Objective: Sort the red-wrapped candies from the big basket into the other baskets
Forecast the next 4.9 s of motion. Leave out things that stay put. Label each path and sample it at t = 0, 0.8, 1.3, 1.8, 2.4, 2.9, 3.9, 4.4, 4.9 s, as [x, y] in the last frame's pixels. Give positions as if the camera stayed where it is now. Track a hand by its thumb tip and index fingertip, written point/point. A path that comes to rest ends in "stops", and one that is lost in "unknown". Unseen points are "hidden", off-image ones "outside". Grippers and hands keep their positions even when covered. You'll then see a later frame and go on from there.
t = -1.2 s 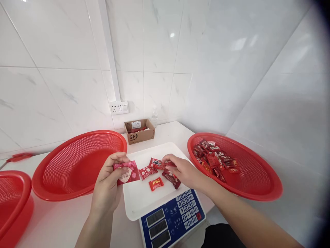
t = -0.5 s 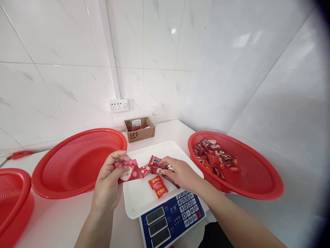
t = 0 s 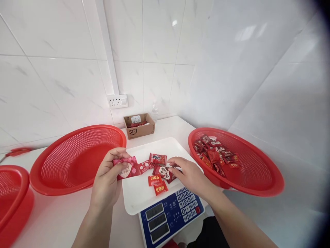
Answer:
pink patterned pouch: [128, 167] [129, 168] [128, 168] [128, 168] [128, 169] [133, 176] [179, 233] [178, 238] [180, 230]
dark red candy packet: [171, 176] [174, 176] [173, 175] hidden hidden [177, 170] [176, 174] stops
left hand: [128, 159]/[124, 151] [129, 159]/[126, 151] [129, 160]/[126, 151] [129, 160]/[125, 151] [128, 159]/[125, 152] [132, 168]/[131, 160] outside/[173, 244] outside outside/[176, 247]
right hand: [171, 167]/[167, 165] [181, 171]/[168, 171] [171, 175]/[165, 174] [167, 173]/[160, 171] [163, 178]/[154, 174] [173, 182]/[170, 181] outside/[177, 239] outside outside/[182, 244]

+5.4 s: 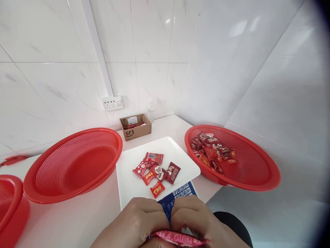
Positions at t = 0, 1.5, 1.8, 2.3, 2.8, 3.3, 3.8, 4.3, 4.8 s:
pink patterned pouch: [178, 238] [220, 163] stops
dark red candy packet: [172, 173] [172, 173] [172, 173] [177, 177] [167, 181] [168, 181] [168, 179] [169, 176] [169, 173]
small orange-red candy: [157, 189] [157, 189] [157, 189] [157, 190] [156, 190] [157, 190] [157, 192] [159, 188] [160, 183]
red candy packet with white heart: [158, 172] [164, 164] [164, 163] [164, 165] [163, 167] [163, 170] [164, 171] hidden hidden
left hand: outside [164, 163]/[163, 152] [162, 162]/[161, 152] [182, 184]/[176, 169] [170, 171]/[163, 153] [172, 179]/[166, 158] [171, 181]/[166, 162] [174, 185]/[167, 164] [174, 180]/[166, 162]
right hand: outside/[176, 243] [216, 164]/[213, 165] [215, 164]/[213, 166] [215, 165]/[212, 166] [215, 166]/[212, 166] [215, 166]/[212, 167] [214, 167]/[213, 168] [214, 167]/[213, 167] [214, 168]/[213, 169]

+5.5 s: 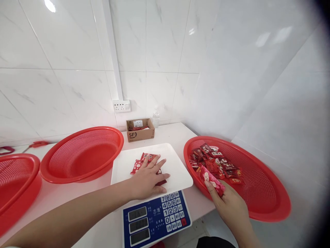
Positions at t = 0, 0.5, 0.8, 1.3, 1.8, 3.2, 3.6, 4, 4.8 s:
left hand: [167, 191]/[170, 177] [170, 199]/[163, 185] [171, 197]/[167, 182] [164, 190]/[166, 169] [158, 193]/[165, 173] [156, 180]/[159, 162] [163, 181]/[159, 164] [166, 178]/[161, 159] [160, 183]/[158, 162]

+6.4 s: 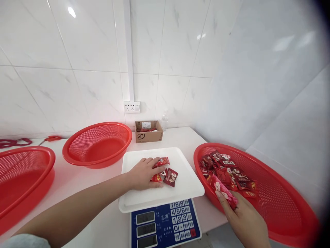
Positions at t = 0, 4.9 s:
left hand: [164, 188]/[167, 168] [83, 164]/[85, 164]

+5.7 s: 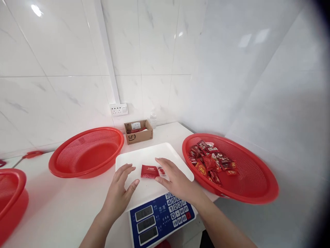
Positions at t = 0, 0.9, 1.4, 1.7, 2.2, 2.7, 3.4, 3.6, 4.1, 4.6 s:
flat crimson packet: [150, 172] [145, 176] [143, 176] [145, 177] [139, 183] [135, 183] stops
small orange-red candy: hidden hidden hidden [207, 156] [146, 170] stops
red packet with gold character: hidden hidden hidden [210, 147] [158, 156] [153, 164] stops
bright red candy packets: hidden hidden hidden hidden hidden hidden [204, 158] [211, 149] [203, 157] [201, 161]
left hand: [135, 179]/[135, 169] [144, 182]/[147, 173] [136, 178]/[139, 167] [144, 185]/[148, 173] [146, 189]/[148, 187] [137, 175]/[138, 171] [137, 175]/[139, 170] [136, 174]/[137, 170] [138, 176]/[140, 171] [139, 177]/[141, 171]
right hand: [158, 176]/[156, 159] [208, 182]/[197, 161] [214, 158]/[214, 154] [207, 151]/[201, 142] [157, 157]/[152, 148] [191, 154]/[186, 150] [202, 161]/[202, 158] [208, 152]/[208, 149] [209, 182]/[202, 162] [204, 177]/[197, 166]

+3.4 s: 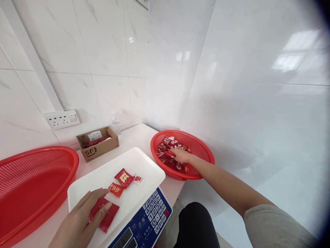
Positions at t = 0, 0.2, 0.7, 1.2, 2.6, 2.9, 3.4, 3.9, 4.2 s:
flat crimson packet: [104, 213] [104, 213] [105, 213] [105, 214] [107, 215] [111, 212] [95, 208] [107, 214] [106, 207]
small orange-red candy: [116, 189] [116, 189] [116, 189] [116, 189] hidden [140, 192] [155, 172] [112, 193] [110, 191]
bright red candy packets: [170, 154] [174, 144] [169, 152] [168, 157] [124, 195] [127, 193] [134, 193] [129, 200] [123, 208]
left hand: [105, 202]/[106, 194] [103, 202]/[105, 194] [106, 202]/[108, 194] [107, 203]/[110, 193] [112, 211]/[116, 186] [125, 221]/[127, 189] [138, 233]/[135, 192] [107, 211]/[113, 197] [103, 207]/[112, 197]
right hand: [169, 156]/[168, 154] [172, 147]/[172, 145] [177, 173]/[169, 157] [173, 170]/[166, 162] [134, 187]/[114, 189] [137, 183]/[124, 181] [149, 159]/[147, 161] [129, 196]/[123, 193] [123, 206]/[119, 195]

